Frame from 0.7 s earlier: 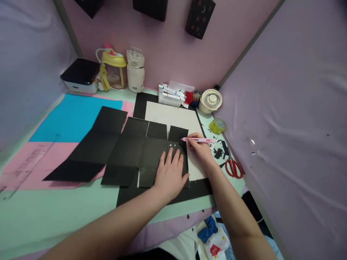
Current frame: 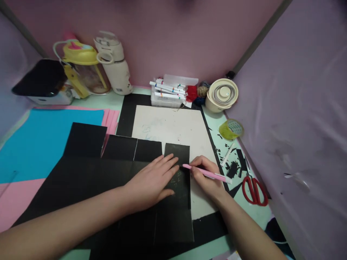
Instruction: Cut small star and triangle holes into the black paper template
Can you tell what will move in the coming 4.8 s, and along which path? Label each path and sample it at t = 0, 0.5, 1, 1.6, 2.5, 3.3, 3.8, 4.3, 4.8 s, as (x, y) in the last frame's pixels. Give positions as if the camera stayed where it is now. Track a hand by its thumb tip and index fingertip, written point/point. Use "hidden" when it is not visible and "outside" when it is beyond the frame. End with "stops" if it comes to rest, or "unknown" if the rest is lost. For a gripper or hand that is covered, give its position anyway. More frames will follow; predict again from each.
right hand: (192, 167)/(193, 170) (188, 173)/(186, 171) (188, 171)/(186, 170) (190, 166)/(188, 170) (189, 167)/(187, 171) (186, 168)/(186, 173) (187, 170)/(187, 173) stops

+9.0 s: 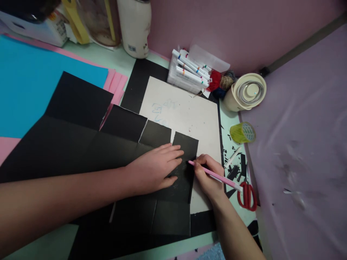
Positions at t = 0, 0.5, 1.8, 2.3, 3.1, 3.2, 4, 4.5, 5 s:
pink craft knife: (215, 176) (215, 176) (212, 173) (213, 173) (215, 173) (215, 172) (218, 163) (214, 170) (213, 169)
right hand: (196, 165)/(197, 171) (195, 166)/(196, 167) (192, 166)/(193, 168) (192, 166)/(195, 168) (194, 164)/(197, 168) (195, 165)/(198, 168) (201, 162)/(201, 155) (196, 165)/(199, 165) (194, 166)/(198, 167)

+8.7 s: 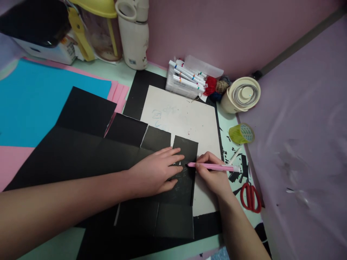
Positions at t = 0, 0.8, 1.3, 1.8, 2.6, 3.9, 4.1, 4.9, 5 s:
pink craft knife: (214, 167) (213, 169) (212, 168) (214, 168) (215, 168) (195, 167) (195, 166) (235, 157) (233, 158)
left hand: (177, 180)/(181, 171) (177, 180)/(182, 171) (177, 180)/(182, 172) (177, 180)/(181, 172) (177, 180)/(182, 172) (177, 181)/(184, 170) (177, 180)/(183, 171) (176, 181)/(184, 164) (178, 184)/(185, 163)
right hand: (197, 164)/(201, 168) (195, 165)/(199, 169) (196, 165)/(199, 169) (197, 164)/(201, 168) (200, 162)/(200, 162) (188, 164)/(184, 162) (188, 165)/(184, 164) (227, 148)/(227, 149) (223, 148)/(223, 149)

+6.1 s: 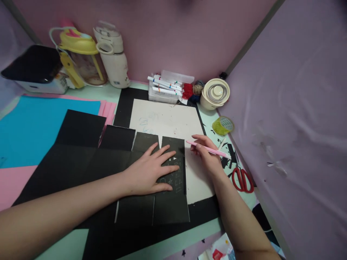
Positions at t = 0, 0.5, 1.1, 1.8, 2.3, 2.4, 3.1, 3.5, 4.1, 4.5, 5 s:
pink craft knife: (208, 149) (204, 149) (199, 149) stops
black paper box template: (109, 173) (107, 172) (108, 165) (111, 163) stops
left hand: (173, 189)/(179, 168) (170, 186)/(179, 169) (179, 180)/(182, 163) stops
right hand: (197, 144)/(193, 139) (192, 150)/(189, 146) (190, 151)/(188, 150) (188, 156)/(187, 155) stops

